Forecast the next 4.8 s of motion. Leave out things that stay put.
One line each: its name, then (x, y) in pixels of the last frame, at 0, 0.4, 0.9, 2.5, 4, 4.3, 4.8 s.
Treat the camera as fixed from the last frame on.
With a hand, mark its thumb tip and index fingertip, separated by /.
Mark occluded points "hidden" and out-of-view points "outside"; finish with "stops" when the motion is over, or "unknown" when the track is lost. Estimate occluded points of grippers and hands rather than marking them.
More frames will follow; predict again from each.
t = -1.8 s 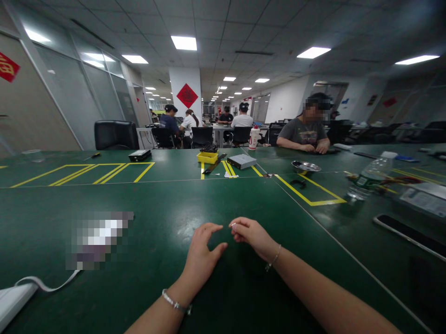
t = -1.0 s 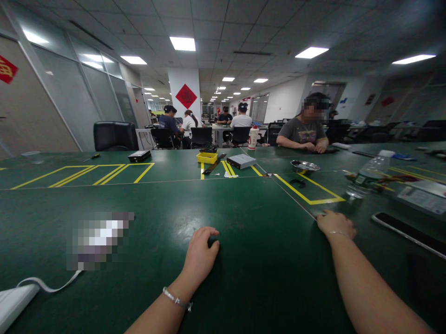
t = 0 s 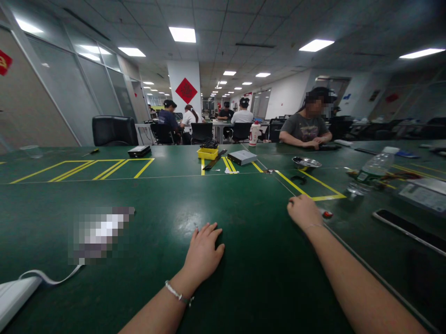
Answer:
small red plastic cap: (328, 214) hidden hidden hidden (233, 226) (230, 228) (224, 228)
small black and metal component: (325, 214) hidden hidden (218, 232) (224, 230) stops
left hand: (222, 245)/(224, 231) (222, 245)/(224, 231) (221, 244)/(224, 232) (221, 235)/(221, 223) (225, 233)/(224, 231) (227, 236)/(225, 233) (229, 236)/(227, 233)
right hand: (289, 203)/(289, 202) (319, 209)/(321, 212) unknown

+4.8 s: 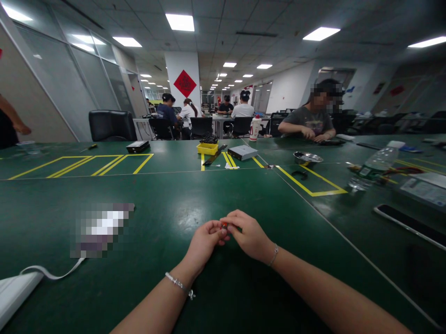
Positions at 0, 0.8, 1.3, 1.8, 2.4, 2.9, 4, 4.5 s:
small red plastic cap: (224, 225) hidden hidden hidden hidden (329, 208) stops
small black and metal component: (222, 228) hidden hidden hidden hidden (326, 210) hidden hidden
left hand: (229, 232)/(227, 229) (228, 235)/(227, 232) (228, 234)/(226, 233) (225, 227)/(223, 221) (224, 227)/(223, 221) (225, 227)/(222, 213) (221, 235)/(219, 215) (218, 234)/(219, 217)
right hand: (231, 227)/(220, 222) (223, 235)/(217, 229) (223, 235)/(217, 229) (311, 199)/(314, 198) (316, 202)/(324, 201) (223, 246)/(219, 220) (323, 209)/(323, 205) (320, 207)/(324, 209)

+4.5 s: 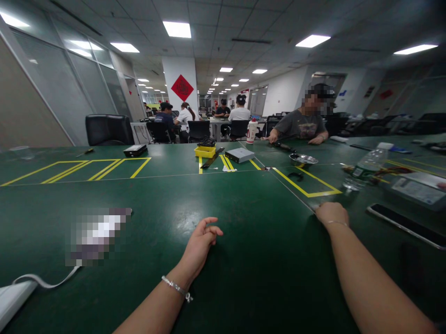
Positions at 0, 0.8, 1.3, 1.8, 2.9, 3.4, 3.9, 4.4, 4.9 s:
small red plastic cap: (324, 209) (324, 209) (324, 209) hidden (230, 227) (226, 228) (225, 229) (221, 233) hidden
small black and metal component: hidden hidden (230, 236) (222, 236) (225, 232) (221, 232) (218, 233) (216, 236) (233, 222)
left hand: (217, 237)/(218, 220) (221, 227)/(225, 224) (225, 236)/(226, 229) (221, 231)/(223, 225) (228, 239)/(224, 226) (225, 237)/(223, 225) (223, 237)/(221, 225) (222, 236)/(222, 225) (222, 233)/(220, 222)
right hand: (317, 208)/(321, 210) (240, 223)/(231, 215) (283, 197)/(283, 191) (315, 209)/(313, 211) (232, 231)/(229, 228) (229, 231)/(220, 229) (229, 237)/(218, 229) (223, 247)/(215, 235) (231, 227)/(230, 223)

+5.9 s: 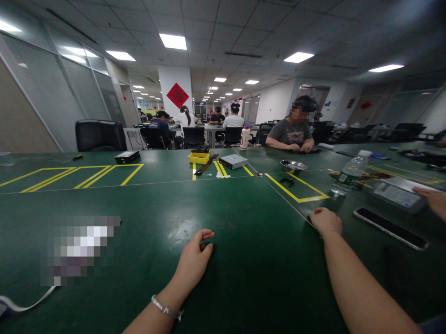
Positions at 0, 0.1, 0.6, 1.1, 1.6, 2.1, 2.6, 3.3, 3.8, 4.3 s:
small red plastic cap: hidden hidden (316, 215) (316, 215) (316, 215) (316, 215) (316, 215) hidden hidden (227, 228)
small black and metal component: hidden hidden (316, 216) hidden hidden hidden hidden (213, 242) (209, 239) (208, 237)
left hand: (210, 244)/(213, 234) (211, 244)/(214, 234) (208, 233)/(212, 226) (211, 235)/(217, 232) (215, 240)/(220, 235) (214, 238)/(220, 235) (205, 231)/(220, 233) (214, 242)/(214, 234) (209, 235)/(213, 231) (214, 240)/(207, 234)
right hand: (311, 214)/(314, 212) (310, 212)/(318, 208) (218, 243)/(214, 226) (287, 205)/(292, 203) (312, 211)/(316, 211) (311, 213)/(313, 213) (233, 223)/(229, 222) (298, 208)/(303, 203) (294, 211)/(290, 210) (227, 234)/(227, 229)

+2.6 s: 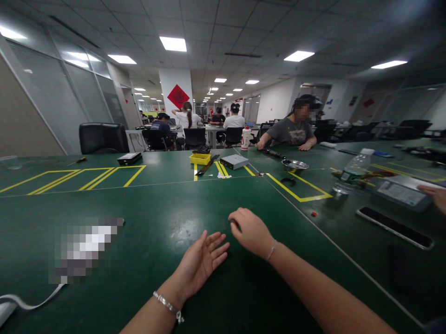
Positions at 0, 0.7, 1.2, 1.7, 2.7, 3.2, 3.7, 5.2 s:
small red plastic cap: (314, 213) hidden hidden (228, 227) (212, 234) (211, 236) (258, 202) (307, 212)
small black and metal component: hidden (214, 242) (211, 238) (209, 237) (208, 239) (208, 241) (258, 206) (307, 213)
left hand: (207, 231)/(221, 233) (215, 241)/(215, 234) (211, 235)/(215, 231) (215, 240)/(208, 234) (214, 240)/(211, 240) (212, 241)/(209, 243) (209, 237)/(213, 236) (209, 238)/(210, 228)
right hand: (234, 223)/(231, 222) (299, 208)/(304, 203) (296, 210)/(291, 210) (228, 234)/(228, 228) (215, 234)/(210, 234) (211, 240)/(209, 235) (259, 203)/(256, 201) (213, 264)/(207, 242)

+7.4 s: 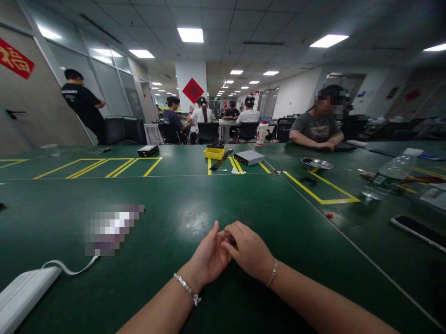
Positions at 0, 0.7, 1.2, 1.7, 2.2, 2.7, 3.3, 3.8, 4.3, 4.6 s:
small red plastic cap: (330, 215) hidden hidden (239, 227) (241, 225) (237, 227) (240, 227) (237, 227) (240, 227) (241, 228)
small black and metal component: (229, 239) (228, 237) (230, 234) (233, 231) (227, 229) (223, 224) (229, 232) (230, 226) (227, 225) (229, 230)
left hand: (221, 222)/(236, 230) (230, 234)/(232, 226) (228, 228)/(231, 229) (233, 234)/(231, 228) (226, 225)/(233, 231) (225, 224)/(229, 231) (233, 235)/(229, 232) (230, 232)/(230, 232) (223, 225)/(227, 239) (230, 234)/(228, 232)
right hand: (228, 240)/(227, 237) (327, 215)/(324, 220) (261, 213)/(260, 212) (238, 226)/(237, 226) (241, 223)/(238, 226) (241, 228)/(239, 226) (240, 224)/(240, 224) (238, 226)/(236, 227) stops

